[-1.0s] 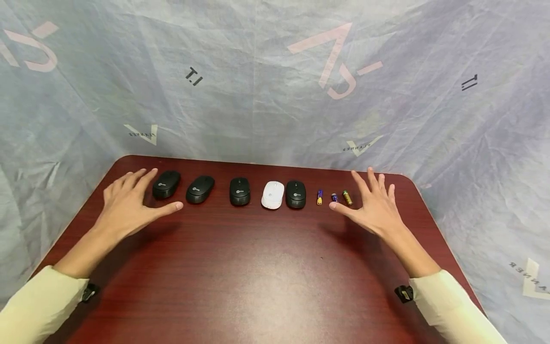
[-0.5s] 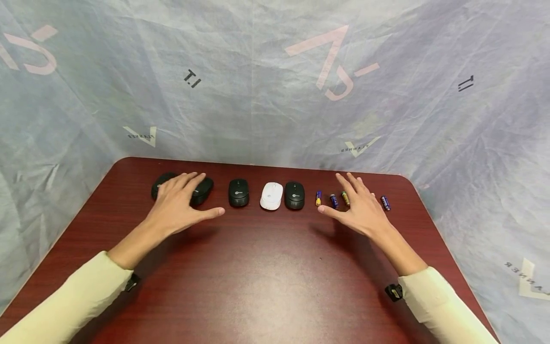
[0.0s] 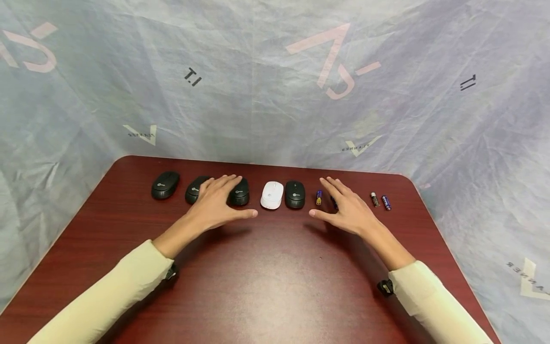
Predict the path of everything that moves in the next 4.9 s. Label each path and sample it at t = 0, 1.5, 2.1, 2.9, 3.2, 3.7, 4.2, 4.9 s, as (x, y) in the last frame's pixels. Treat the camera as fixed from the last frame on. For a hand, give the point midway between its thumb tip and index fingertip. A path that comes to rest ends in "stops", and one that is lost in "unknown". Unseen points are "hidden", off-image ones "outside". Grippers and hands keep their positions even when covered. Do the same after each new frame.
black wireless mouse: (295, 194) (295, 194) (298, 196) (298, 192) (299, 192) (297, 195) (288, 201) (278, 202)
left hand: (248, 194) (295, 195) (297, 199) (301, 191) (301, 189) (299, 184) (289, 187) (285, 190)
right hand: (318, 195) (301, 195) (303, 197) (305, 190) (306, 187) (304, 184) (295, 190) (287, 191)

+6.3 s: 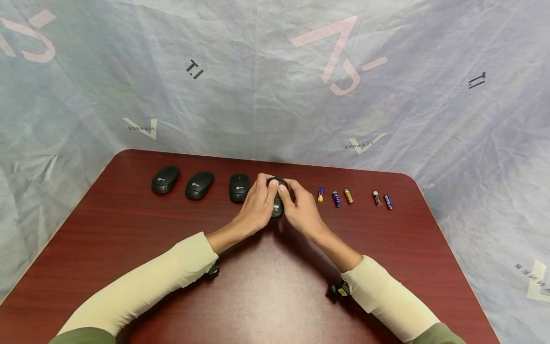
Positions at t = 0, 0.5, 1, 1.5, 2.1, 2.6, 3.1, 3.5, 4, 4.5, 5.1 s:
black wireless mouse: (277, 200) (275, 193) (274, 190) (276, 187) (275, 198) (273, 201) (268, 198) (268, 198) (269, 200) stops
black battery cover: hidden hidden (274, 173) (281, 173) (282, 183) (291, 184) (302, 215) (307, 222) stops
left hand: (277, 181) (276, 174) (272, 173) (278, 177) (278, 190) (275, 193) (270, 190) (270, 190) (271, 191) stops
right hand: (280, 184) (279, 176) (276, 176) (285, 173) (286, 181) (296, 177) (307, 208) (312, 218) (312, 219) (318, 208) (323, 192)

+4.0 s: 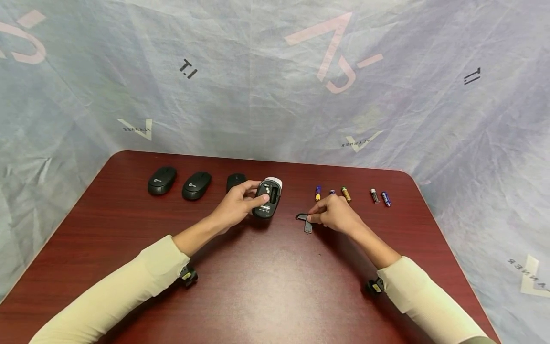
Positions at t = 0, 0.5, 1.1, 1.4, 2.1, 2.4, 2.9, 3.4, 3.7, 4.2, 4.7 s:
blue and yellow battery: (318, 192) (318, 192) (317, 193) (318, 193) (315, 194) (311, 193) (308, 193) (303, 191) (295, 191) (285, 189) (281, 193)
right hand: (310, 218) (315, 207) (321, 190) (316, 190) (314, 190) (311, 190) (309, 194) (304, 191) (297, 188) (286, 186) (281, 192)

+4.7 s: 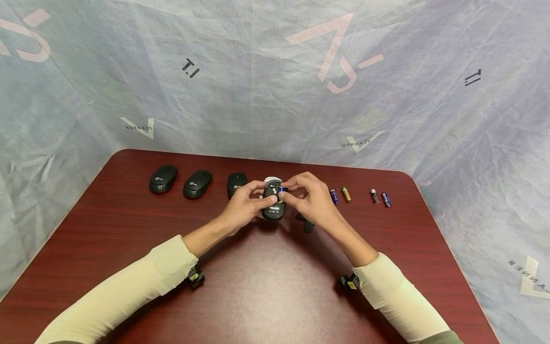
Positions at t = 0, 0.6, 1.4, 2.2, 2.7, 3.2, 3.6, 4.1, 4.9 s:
black battery cover: (307, 224) (307, 224) (307, 224) (307, 224) (305, 222) (305, 221) (305, 220) (307, 217) (306, 196)
blue and yellow battery: (281, 192) (282, 198) (281, 200) (279, 199) (280, 199) (280, 200) (281, 199) (281, 199) (284, 203)
right hand: (281, 192) (284, 190) (285, 189) (303, 206) (302, 214) (302, 214) (301, 212) (305, 207) (302, 187)

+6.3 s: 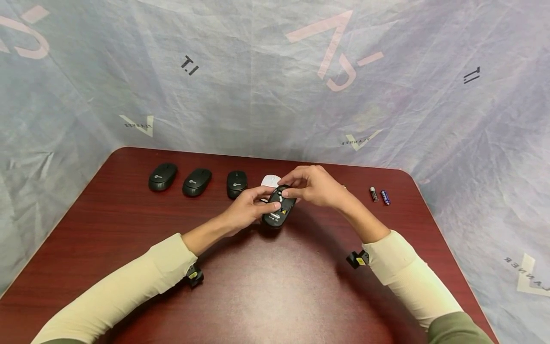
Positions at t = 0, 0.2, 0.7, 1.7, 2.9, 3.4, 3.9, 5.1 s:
black wireless mouse: (278, 207) (277, 208) (275, 207) (275, 207) (268, 214) (263, 225) (260, 242) (260, 242)
left hand: (281, 200) (281, 201) (281, 202) (282, 199) (273, 205) (265, 224) (257, 248) (265, 246)
right hand: (281, 191) (281, 192) (279, 189) (283, 194) (275, 204) (270, 224) (267, 246) (290, 220)

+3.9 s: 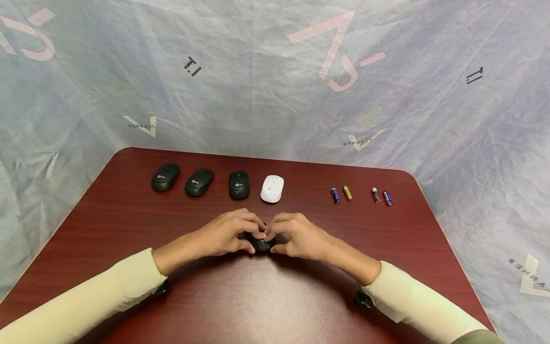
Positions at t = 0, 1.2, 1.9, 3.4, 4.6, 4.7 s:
black wireless mouse: (262, 242) (261, 242) (260, 242) (135, 200) (115, 184) (115, 184)
left hand: (259, 248) (267, 246) (267, 245) (145, 206) (202, 179) (214, 182)
right hand: (269, 246) (292, 220) (289, 202) (274, 186) (274, 191) (274, 192)

